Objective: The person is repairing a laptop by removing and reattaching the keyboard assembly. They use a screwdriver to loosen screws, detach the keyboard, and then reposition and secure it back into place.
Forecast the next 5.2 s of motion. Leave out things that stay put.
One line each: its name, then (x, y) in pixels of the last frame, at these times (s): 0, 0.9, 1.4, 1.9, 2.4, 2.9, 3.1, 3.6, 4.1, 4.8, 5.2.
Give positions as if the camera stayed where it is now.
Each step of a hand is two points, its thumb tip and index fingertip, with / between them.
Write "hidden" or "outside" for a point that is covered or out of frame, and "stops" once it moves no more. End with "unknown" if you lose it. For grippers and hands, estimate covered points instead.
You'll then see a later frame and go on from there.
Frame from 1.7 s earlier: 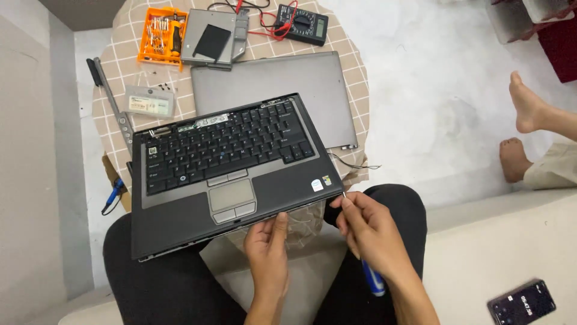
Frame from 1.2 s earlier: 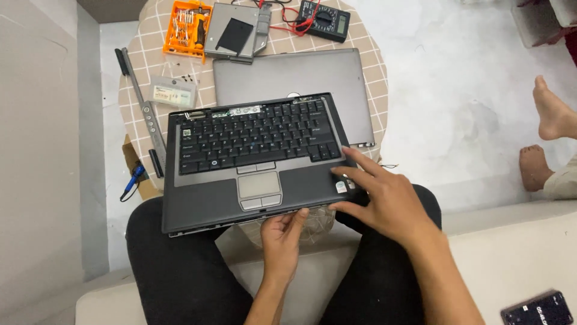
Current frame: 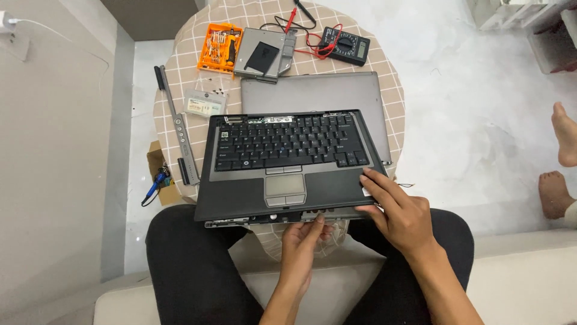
gray and black laptop base: (287, 168) (288, 164) (286, 165) (286, 158) (289, 156) (293, 155) (292, 160) (290, 153) (291, 162) stops
blue-handled screwdriver: hidden hidden (393, 227) (393, 204) (393, 180) (394, 153) (388, 149) (391, 149) hidden hidden hidden
left hand: (321, 218)/(325, 221) (266, 223)/(272, 228) (212, 148)/(194, 148) (220, 136)/(202, 129) (216, 134)/(204, 125) (214, 143)/(207, 130) (212, 142)/(206, 131) (211, 143)/(199, 129) (211, 144)/(203, 133) (214, 146)/(204, 137) (221, 151)/(206, 141)
right hand: (355, 205)/(363, 177) (354, 210)/(366, 179) (362, 176)/(367, 173) (346, 149)/(363, 149) (352, 135)/(354, 139) (369, 127)/(367, 142) (363, 130)/(358, 140) (369, 128)/(363, 138) (358, 145)/(359, 137) (353, 146)/(364, 140) (348, 151)/(360, 149)

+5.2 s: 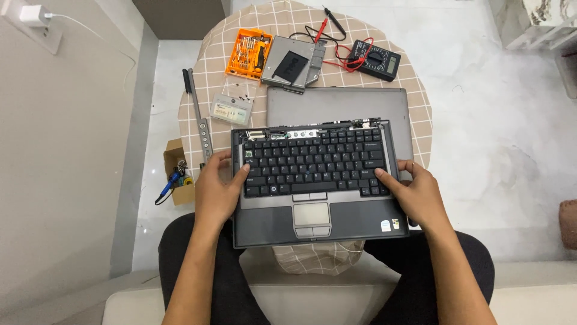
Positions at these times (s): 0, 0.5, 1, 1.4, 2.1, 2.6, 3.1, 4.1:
gray and black laptop base: (316, 182) (320, 175) (350, 116) (353, 135) (364, 193) (364, 198) (363, 195) (364, 181)
black laptop keyboard: (314, 163) (320, 155) (355, 116) (353, 153) hidden hidden hidden hidden
blue-handled screwdriver: hidden (431, 189) (442, 185) (450, 181) hidden hidden hidden hidden
left hand: (247, 166)/(232, 153) (246, 163)/(232, 151) (255, 129)/(232, 104) (256, 158)/(242, 140) (255, 211)/(249, 204) (257, 222)/(246, 209) (260, 211)/(248, 204) (260, 192)/(252, 166)
right hand: (377, 175)/(388, 173) (386, 165)/(396, 155) (430, 137)/(442, 125) (423, 161)/(448, 185) (450, 201)/(439, 191) (440, 196)/(435, 195) (443, 195)/(437, 189) (447, 187)/(442, 174)

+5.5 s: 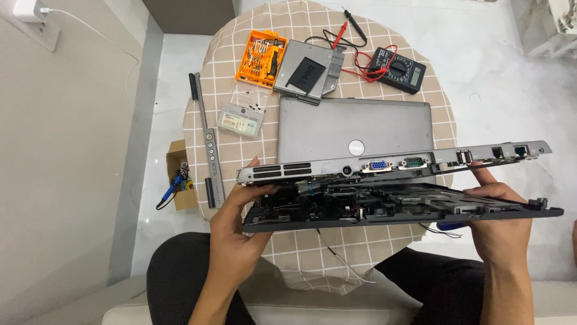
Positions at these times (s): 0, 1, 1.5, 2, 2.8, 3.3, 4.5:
gray and black laptop base: (388, 188) (387, 167) (388, 168) (389, 168) (384, 155) (383, 153) (386, 160)
blue-handled screwdriver: (464, 223) (473, 215) (475, 215) (475, 217) (468, 213) (465, 213) (470, 220)
left hand: (277, 213)/(272, 188) (279, 204)/(273, 180) (279, 206)/(273, 189) (282, 205)/(275, 196) (280, 194)/(266, 160) (278, 192)/(268, 166) (280, 200)/(269, 171)
right hand: (458, 207)/(471, 198) (453, 191)/(470, 193) (454, 193)/(472, 196) (455, 193)/(471, 191) (452, 188)/(464, 169) (451, 186)/(465, 160) (455, 195)/(470, 164)

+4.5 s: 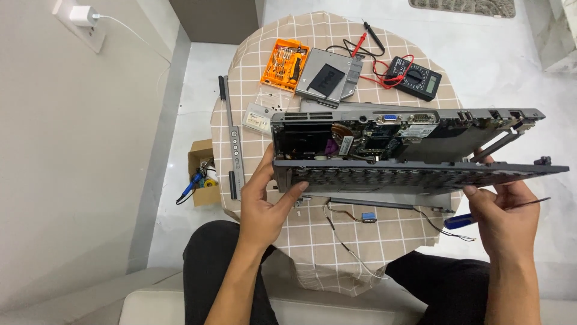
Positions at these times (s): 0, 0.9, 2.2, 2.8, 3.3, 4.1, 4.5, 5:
gray and black laptop base: (401, 153) (405, 186) (397, 215) (386, 144) (371, 154) (364, 158) stops
black laptop keyboard: (406, 178) hidden hidden (390, 157) (376, 136) (366, 141) stops
blue-handled screwdriver: (481, 215) (484, 228) hidden (484, 201) (480, 182) hidden hidden hidden
left hand: (302, 185)/(293, 159) (299, 205)/(296, 199) (293, 215)/(295, 212) (311, 159)/(296, 133) (311, 136)/(302, 132) (301, 137)/(285, 117) (295, 138)/(284, 117) (295, 138)/(283, 122)
right hand: (467, 192)/(482, 162) (471, 207)/(481, 201) (484, 218)/(483, 213) (476, 171)/(488, 182) (446, 142)/(452, 144) (432, 144)/(445, 153) (435, 141)/(446, 152) (436, 143)/(449, 147)

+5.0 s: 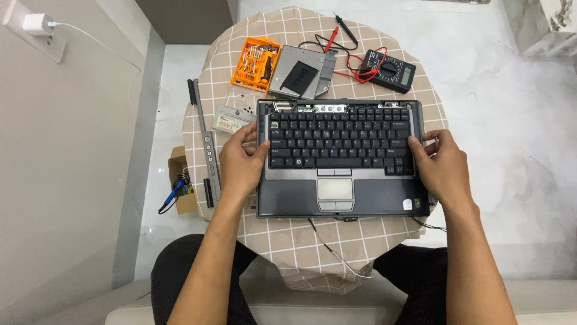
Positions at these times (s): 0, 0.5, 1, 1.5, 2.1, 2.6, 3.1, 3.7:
blue-handled screwdriver: hidden hidden hidden hidden hidden (365, 92) (359, 91) (354, 87)
right hand: (412, 139)/(425, 142) (366, 134)/(370, 110) (343, 137)/(355, 109) (345, 126)/(358, 107) (347, 123)/(360, 107) (347, 125)/(353, 111) (344, 117)/(345, 110) (336, 104)/(345, 101)

